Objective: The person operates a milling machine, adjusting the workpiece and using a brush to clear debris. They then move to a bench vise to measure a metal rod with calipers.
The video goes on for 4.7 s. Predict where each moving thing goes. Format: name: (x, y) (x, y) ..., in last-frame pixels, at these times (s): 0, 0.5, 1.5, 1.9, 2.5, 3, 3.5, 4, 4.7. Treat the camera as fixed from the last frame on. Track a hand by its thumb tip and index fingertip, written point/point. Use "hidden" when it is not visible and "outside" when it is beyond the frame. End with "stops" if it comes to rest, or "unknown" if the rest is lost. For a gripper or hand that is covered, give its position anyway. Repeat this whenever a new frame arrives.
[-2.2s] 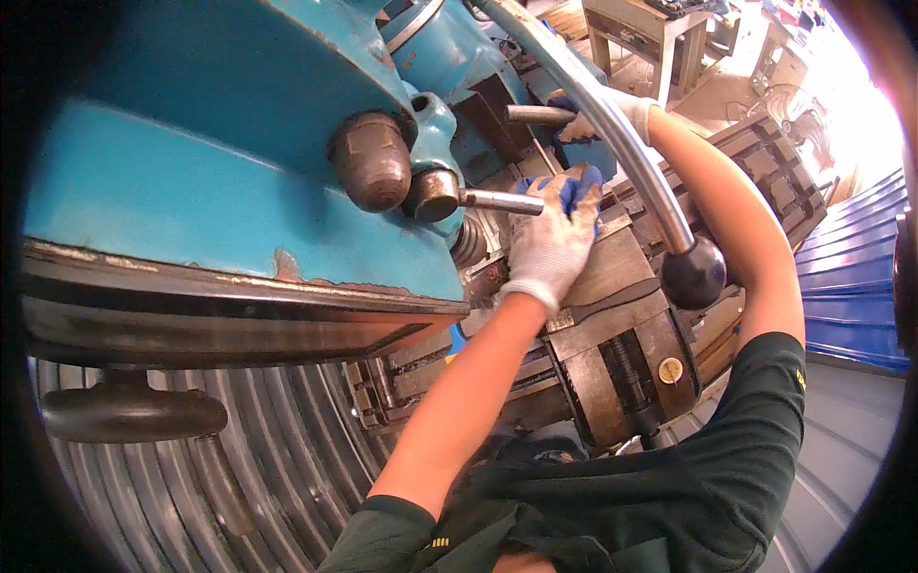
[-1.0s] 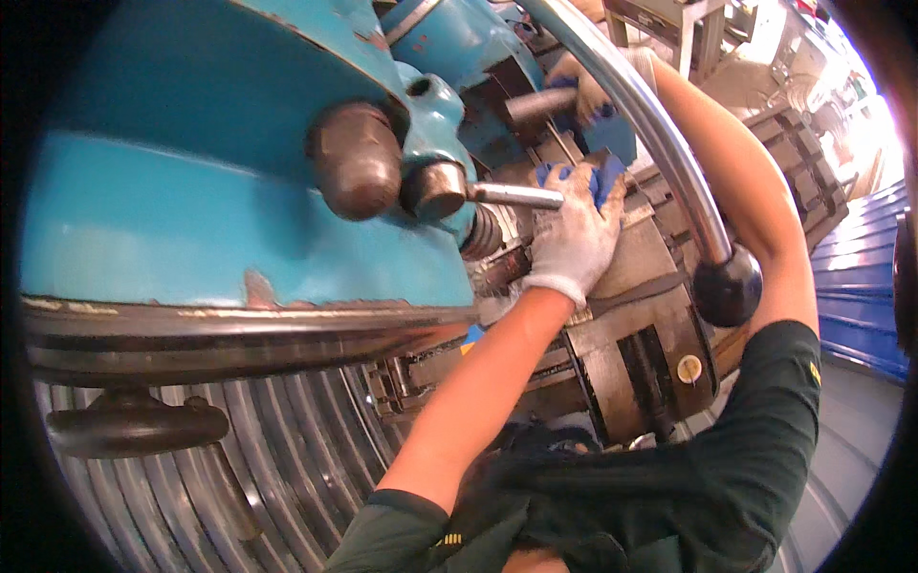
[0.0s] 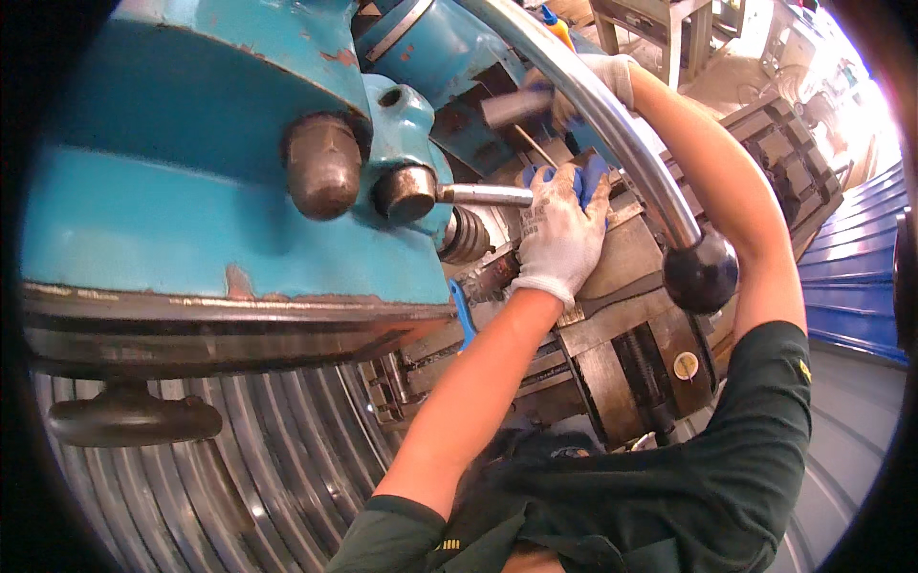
short steel round bar: (519, 105) (508, 92) (697, 214) stops
pronged metal puller tool with thin rod: (545, 155) (545, 155) (545, 155) (545, 155) (545, 155) (530, 242) (542, 242) (532, 243) (602, 214)
dark cylindrical shaft workpiece: (495, 275) (495, 275) (495, 275) (513, 257) (535, 235) (535, 243) (537, 243) (534, 246) (548, 245)
left hand: (601, 186)/(578, 181) (598, 180)/(577, 177) (508, 302)/(472, 253) (534, 261)/(526, 243) (551, 246)/(541, 228) (547, 254)/(532, 239) (549, 252)/(536, 232) (546, 255)/(533, 236) (547, 265)/(550, 238)
right hand: (556, 122)/(518, 90) (555, 114)/(513, 85) (665, 191)/(654, 145) (629, 185)/(598, 169) (643, 171)/(627, 156) (634, 108)/(622, 95) (666, 133)/(653, 115) (665, 165)/(651, 147) (693, 162)/(677, 151)

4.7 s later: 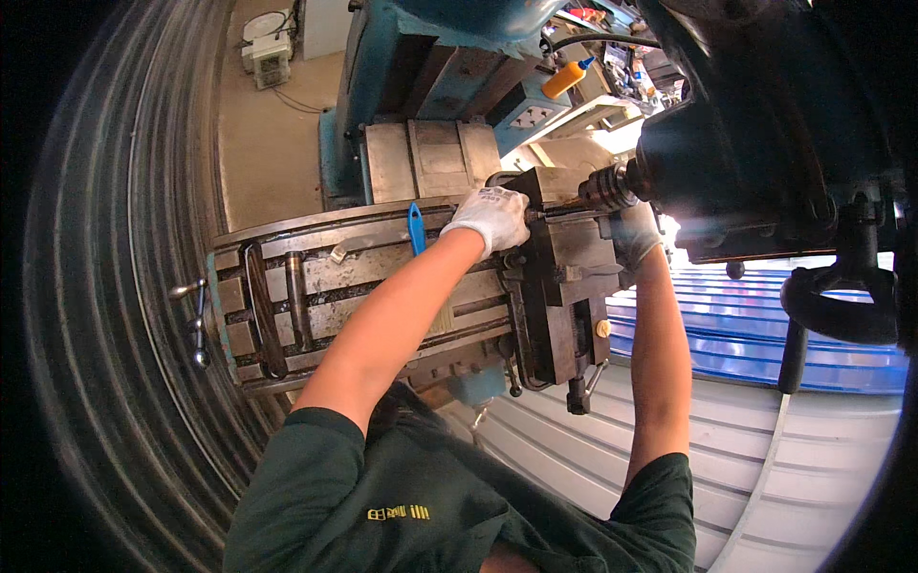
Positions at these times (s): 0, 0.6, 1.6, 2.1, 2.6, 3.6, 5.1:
pronged metal puller tool with thin rod: (571, 213) (575, 215) (579, 219) (594, 211) (589, 204) (585, 206) hidden
dark cylindrical shaft workpiece: (531, 216) (531, 218) (520, 210) (497, 199) (491, 192) (494, 195) (479, 195)
vise handle with ball end: (594, 378) (594, 378) (594, 378) hidden hidden hidden (572, 366)
left hand: (521, 231)/(515, 210) (526, 234)/(523, 200) (517, 231)/(512, 196) (504, 225)/(497, 186) (495, 214)/(490, 191) (502, 219)/(497, 197) (480, 208)/(474, 179)
right hand: (598, 207)/(589, 195) (615, 204)/(611, 194) (604, 213)/(605, 205) (599, 212)/(596, 199) (600, 206)/(594, 201) (600, 223)/(598, 205) (594, 350)/(588, 347)

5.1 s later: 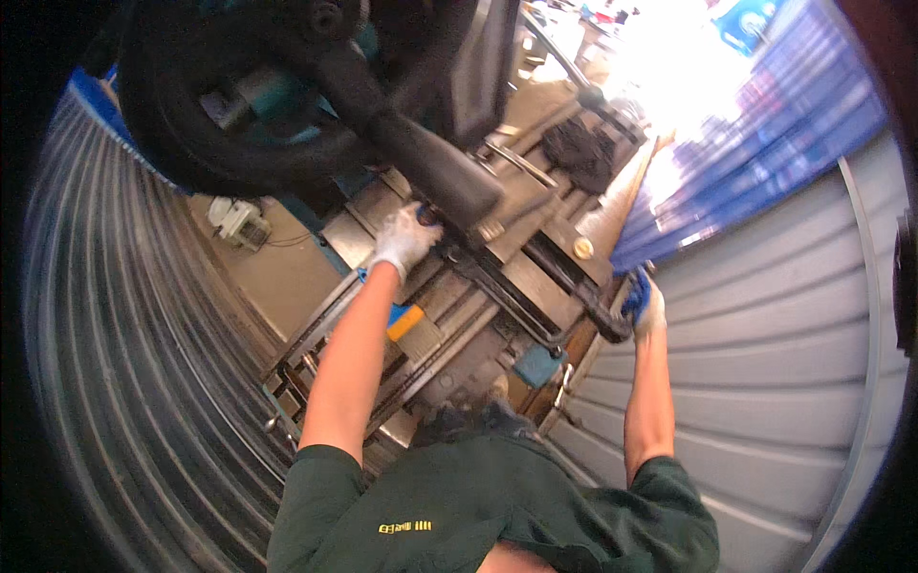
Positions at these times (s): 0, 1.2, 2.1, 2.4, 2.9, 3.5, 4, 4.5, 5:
pronged metal puller tool with thin rod: hidden (483, 173) (483, 173) (483, 173) (466, 172) (533, 137) (694, 218) (705, 212) (724, 219)
dark cylindrical shaft workpiece: (427, 215) (458, 205) (450, 197) (419, 231) (447, 323) (442, 349) (464, 358) (557, 322) (568, 309)
vise handle with ball end: (627, 297) (655, 304) (599, 363) (602, 362) (609, 359) (609, 359) (609, 359) hidden hidden
left hand: (432, 225)/(416, 206) (468, 219)/(453, 201) (457, 217)/(441, 185) (438, 251)/(416, 228) (486, 327)/(473, 325) (482, 359)/(467, 344) (494, 371)/(488, 356) (574, 331)/(568, 298) (577, 314)/(564, 302)
right hand: (640, 267)/(633, 268) (678, 244)/(665, 243) (540, 398)/(552, 394) (542, 215)/(548, 197) (467, 161)/(480, 151) (556, 138)/(539, 124) (708, 237)/(704, 211) (718, 232)/(710, 216) (734, 235)/(732, 219)

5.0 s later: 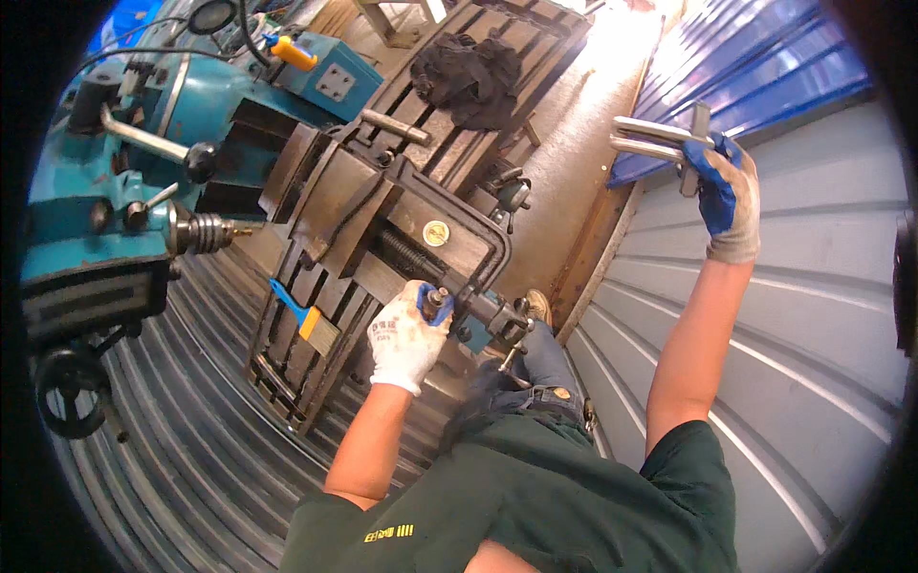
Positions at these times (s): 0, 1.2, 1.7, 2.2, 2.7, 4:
pronged metal puller tool with thin rod: (671, 143) (567, 154) (442, 101) (388, 132) (443, 68) (701, 59)
dark cylindrical shaft workpiece: (435, 301) (465, 292) (468, 305) (466, 308) (453, 327) (515, 48)
left hand: (448, 304)/(428, 293) (472, 300)/(455, 290) (470, 319)/(455, 307) (473, 319)/(453, 300) (463, 333)/(444, 320) (537, 50)/(515, 46)
right hand: (702, 165)/(693, 141) (589, 150)/(588, 154) (463, 91)/(451, 99) (401, 107)/(397, 119) (455, 51)/(441, 64) (708, 64)/(703, 65)

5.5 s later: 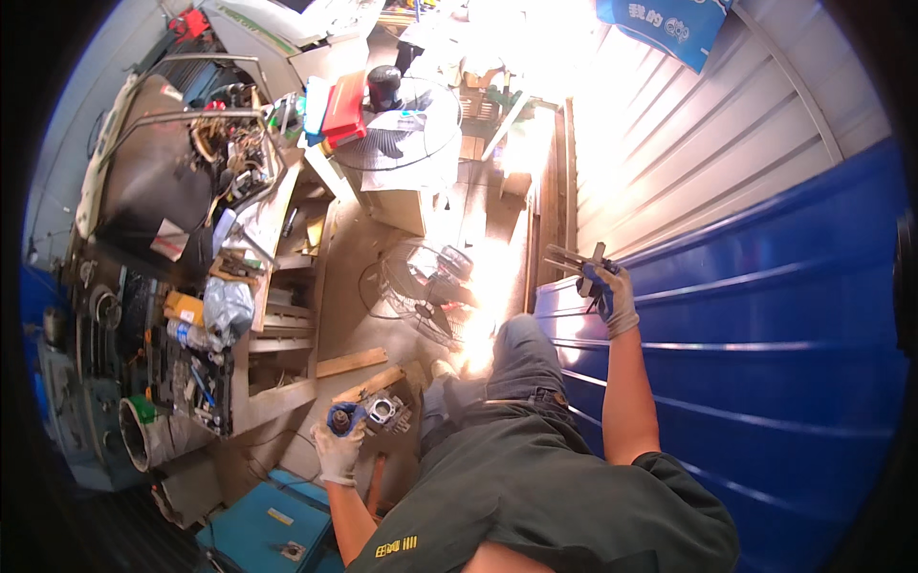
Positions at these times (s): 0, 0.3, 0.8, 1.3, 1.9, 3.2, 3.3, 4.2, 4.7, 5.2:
pronged metal puller tool with thin rod: (581, 268) (589, 189) (601, 137) (643, 138) (642, 141) (642, 182) (633, 163) (520, 5) (491, 1) (452, 14)
dark cylindrical shaft workpiece: (340, 420) (360, 362) (439, 193) (469, 139) (503, 135) (395, 55) (394, 71) (343, 66) (387, 7) (448, 4)
left hand: (363, 420)/(348, 415) (380, 362)/(363, 356) (458, 194)/(445, 190) (484, 140)/(475, 137) (503, 141)/(499, 144) (409, 56)/(401, 59) (406, 71)/(401, 75) (349, 64)/(346, 68) (387, 8)/(386, 11) (444, 4)/(453, 9)
right hand: (596, 266)/(586, 264) (598, 185)/(588, 185) (606, 134)/(606, 138) (642, 137)/(646, 139) (643, 141)/(649, 146) (639, 175)/(632, 187) (631, 154)/(622, 161) (508, 6)/(528, 6) outside/(492, 1) (451, 12)/(455, 21)

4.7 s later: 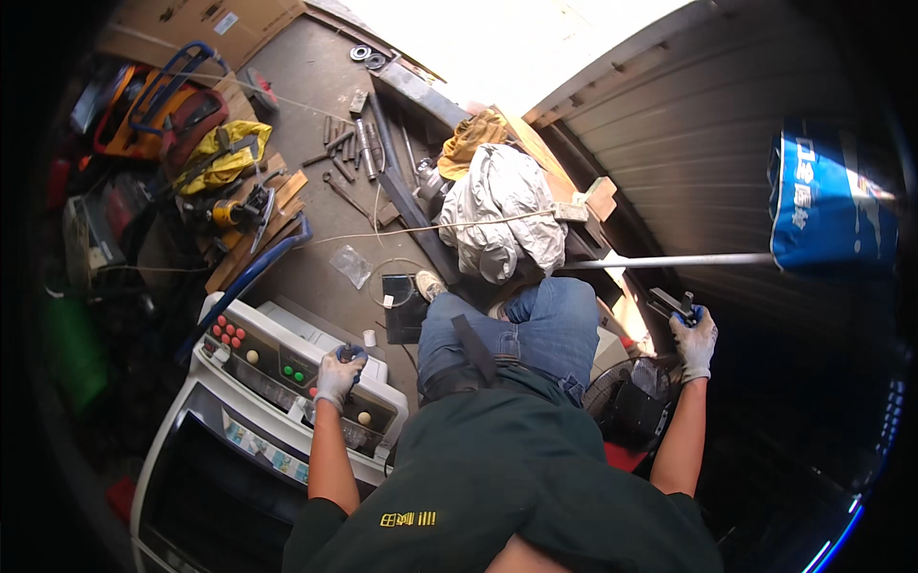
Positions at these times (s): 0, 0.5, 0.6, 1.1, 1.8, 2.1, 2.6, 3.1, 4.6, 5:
pronged metal puller tool with thin rod: (674, 308) (549, 305) (547, 296) (499, 302) (441, 234) (451, 221) (457, 227) (502, 280) (551, 222) (558, 225)
dark cylindrical shaft workpiece: (349, 354) (515, 294) (527, 303) (486, 300) (430, 240) (438, 221) (449, 221) (494, 273) (546, 219) (552, 220)
white cloth cover: (502, 211) (502, 211) (502, 211) (502, 211) (501, 202) (498, 180) (509, 175) (533, 182) stops
white power strip: (569, 212) (569, 212) (569, 212) (569, 212) (569, 212) (556, 207) (556, 199) (560, 205) stops
left hand: (363, 362)/(358, 358) (523, 311)/(526, 289) (534, 321)/(534, 304) (493, 312)/(492, 309) (443, 240)/(447, 241) (445, 225)/(451, 225) (456, 226)/(459, 231) (498, 275)/(493, 281) (554, 227)/(551, 219) (552, 234)/(554, 227)
right hand: (672, 316)/(683, 314) (560, 314)/(563, 306) (559, 309)/(557, 301) (554, 283)/(550, 283) (519, 285)/(518, 292) (492, 265)/(492, 271) (491, 255)/(488, 258) (525, 270)/(531, 273) (534, 264)/(532, 259) (539, 255)/(536, 252)

